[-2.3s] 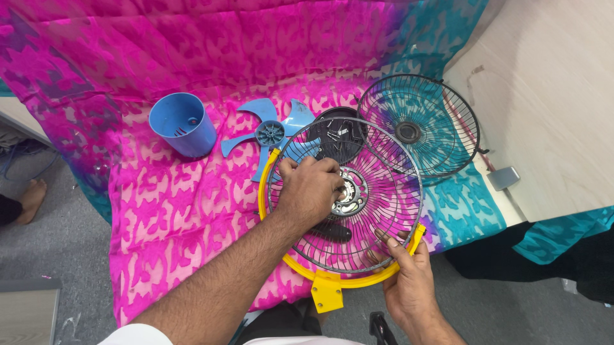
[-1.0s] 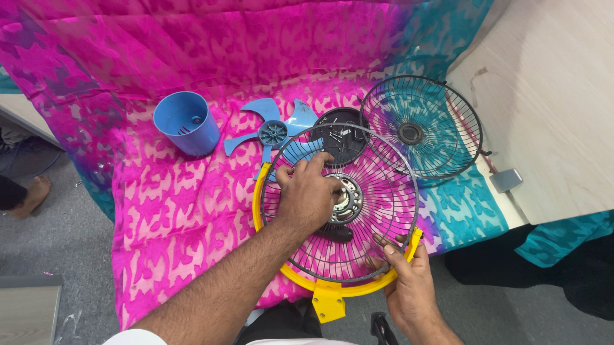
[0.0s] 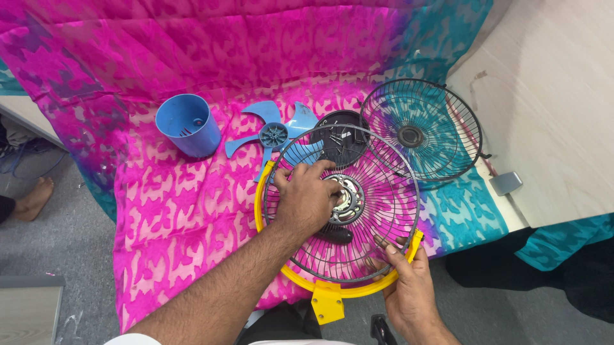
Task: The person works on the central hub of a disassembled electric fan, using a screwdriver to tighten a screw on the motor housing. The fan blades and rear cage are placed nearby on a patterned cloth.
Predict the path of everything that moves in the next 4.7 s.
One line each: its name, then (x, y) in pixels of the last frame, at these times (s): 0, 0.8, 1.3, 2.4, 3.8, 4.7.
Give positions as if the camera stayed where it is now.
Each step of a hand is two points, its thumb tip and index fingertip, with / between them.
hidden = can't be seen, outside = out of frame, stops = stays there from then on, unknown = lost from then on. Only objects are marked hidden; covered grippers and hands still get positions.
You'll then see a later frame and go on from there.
left hand: (338, 203)/(338, 192) (339, 204)/(337, 192) (339, 205)/(339, 195) (330, 201)/(342, 195) (331, 194)/(340, 189) (330, 193)/(339, 190)
right hand: (390, 248)/(397, 236) (389, 247)/(396, 235) (393, 242)/(400, 227) (395, 239)/(400, 227) (395, 234)/(399, 222) (396, 229)/(401, 216)

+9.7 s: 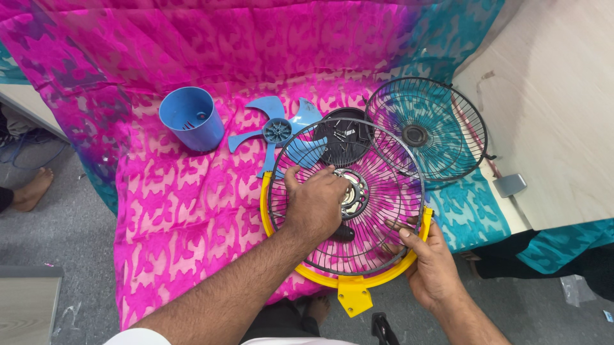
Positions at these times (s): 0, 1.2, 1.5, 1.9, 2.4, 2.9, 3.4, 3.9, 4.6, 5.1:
left hand: (336, 193)/(344, 189) (335, 193)/(344, 188) (331, 193)/(344, 188) (335, 193)/(344, 187) (342, 199)/(345, 187) (344, 206)/(348, 187) (343, 206)/(348, 186) (343, 207)/(347, 186) (341, 207)/(347, 185) (334, 199)/(348, 185)

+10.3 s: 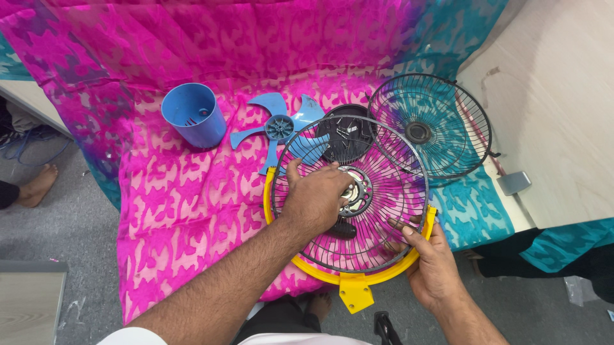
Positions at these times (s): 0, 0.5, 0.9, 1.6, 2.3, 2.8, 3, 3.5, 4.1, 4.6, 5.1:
small metal screw: hidden hidden hidden hidden hidden hidden hidden (388, 111) (347, 172) hidden hidden
right hand: (404, 228)/(410, 212) (412, 225)/(413, 217) (467, 174)/(484, 168) (353, 117)/(349, 108) (357, 147)/(349, 141) (356, 151)/(347, 146) (353, 152)/(346, 145) (394, 113)/(395, 109) (357, 180)/(352, 172) (350, 174)/(345, 166) (349, 172)/(347, 168)

